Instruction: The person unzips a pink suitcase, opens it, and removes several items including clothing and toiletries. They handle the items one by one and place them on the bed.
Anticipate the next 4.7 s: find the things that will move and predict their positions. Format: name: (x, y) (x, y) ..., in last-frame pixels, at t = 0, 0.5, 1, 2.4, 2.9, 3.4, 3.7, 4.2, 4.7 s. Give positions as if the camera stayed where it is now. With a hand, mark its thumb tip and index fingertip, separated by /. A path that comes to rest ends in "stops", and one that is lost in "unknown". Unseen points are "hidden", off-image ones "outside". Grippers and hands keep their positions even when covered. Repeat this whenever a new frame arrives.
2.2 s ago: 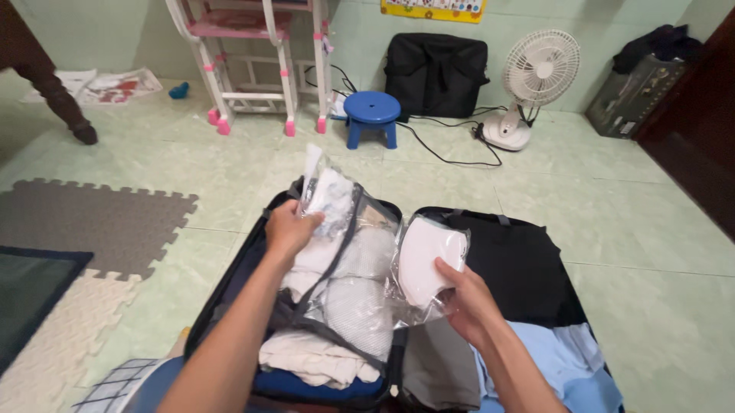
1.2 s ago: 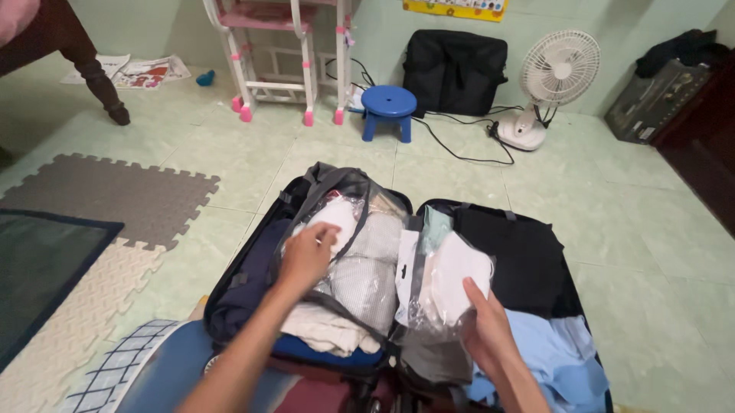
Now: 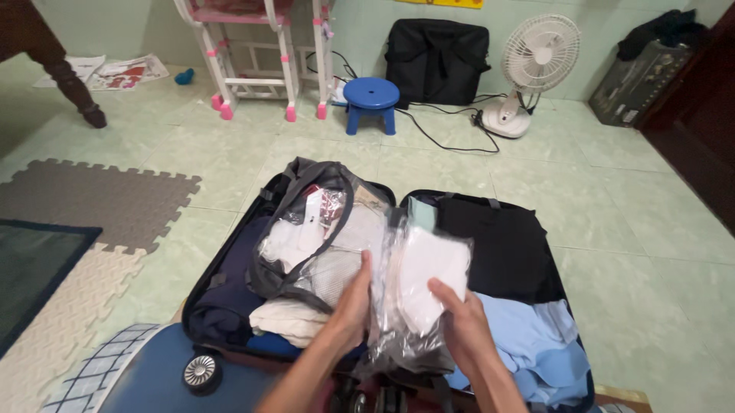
bundle of white masks in clear packets: (425, 287) (413, 293) (404, 242) (372, 188) (378, 198) (390, 205) (391, 204) (398, 203) (408, 204)
clear packet with white hang tab: (322, 209) (322, 209) (321, 215) (297, 189) (310, 201) (322, 208) (321, 209) (336, 205) (347, 202)
left hand: (381, 259)/(392, 261) (405, 286)/(393, 267) (320, 220)/(309, 214) (311, 188)/(318, 198) (322, 202)/(331, 208) (324, 204)/(335, 209) (296, 206)/(303, 206) (329, 259)/(332, 257) (341, 291)/(337, 261)
right hand: (439, 277)/(429, 273) (431, 292)/(420, 285) (414, 243)/(409, 234) (392, 190)/(374, 188) (397, 202)/(379, 201) (408, 207)/(388, 208) (410, 207)/(388, 208) (418, 203)/(401, 203) (430, 203)/(412, 201)

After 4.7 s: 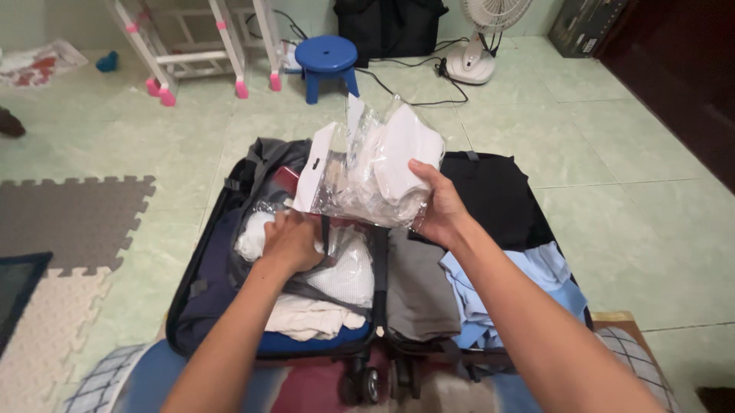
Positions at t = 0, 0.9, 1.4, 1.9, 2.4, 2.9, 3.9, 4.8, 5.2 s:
bundle of white masks in clear packets: (388, 166) (406, 174) (400, 185) (388, 189) (357, 201) (367, 187) (419, 192) (481, 267) (475, 265)
clear packet with white hang tab: (326, 174) (343, 180) (338, 186) (315, 194) (290, 213) (301, 189) (361, 183) hidden hidden
clear packet of white masks: (255, 233) (277, 244) (287, 236) (249, 187) hidden hidden hidden hidden hidden
packet of striped white masks: (342, 273) (342, 273) (342, 273) (342, 273) (342, 273) (342, 273) (268, 212) (399, 292) (407, 290)
left hand: (329, 268)/(318, 238) (284, 255)/(255, 220) (290, 245)/(248, 207) (252, 202)/(223, 182) (313, 210)/(319, 200) (306, 180)/(314, 186) (259, 197)/(238, 180) (384, 263)/(367, 241) (389, 268)/(378, 242)
right hand: (414, 162)/(392, 163) (431, 174)/(407, 172) (427, 183)/(402, 180) (412, 191)/(387, 187) (385, 188)/(362, 189) (401, 177)/(375, 177) (449, 184)/(422, 183) (492, 246)/(477, 256) (477, 250)/(487, 229)

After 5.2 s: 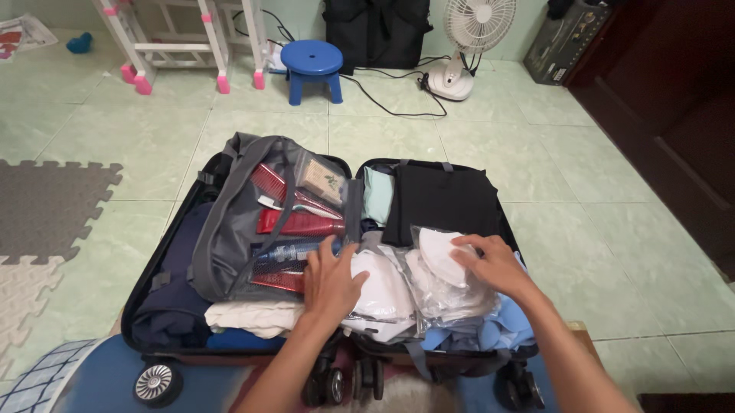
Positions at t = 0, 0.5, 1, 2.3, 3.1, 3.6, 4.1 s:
bundle of white masks in clear packets: (448, 273) (444, 268) (407, 250) (435, 266) (450, 267) (445, 267) (453, 264)
left hand: (365, 274)/(356, 248) (399, 254)/(391, 266) (409, 247)/(407, 238) (413, 271)/(389, 245) (351, 282)/(338, 262) (356, 281)/(347, 267) (354, 279)/(350, 266)
right hand: (451, 258)/(460, 239) (456, 245)/(459, 235) (427, 232)/(418, 236) (443, 248)/(456, 253) (457, 247)/(471, 253) (455, 247)/(461, 248) (462, 243)/(466, 244)

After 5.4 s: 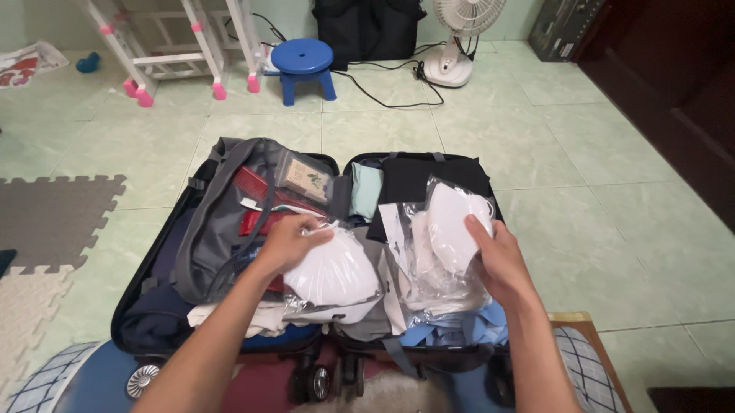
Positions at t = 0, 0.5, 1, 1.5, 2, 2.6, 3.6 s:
bundle of white masks in clear packets: (450, 241) (391, 256) (379, 261) (370, 244) (397, 256) (412, 275) outside
packet of striped white masks: (333, 273) (347, 281) (346, 289) (330, 267) (354, 269) hidden hidden
left hand: (331, 236)/(321, 234) (349, 224)/(356, 219) (357, 241)/(360, 224) (354, 223)/(356, 201) (377, 258)/(367, 226) (376, 280)/(330, 231) outside
right hand: (468, 219)/(465, 223) (413, 228)/(410, 228) (406, 226)/(399, 228) (388, 241)/(397, 204) (422, 255)/(417, 227) (441, 279)/(429, 240) outside

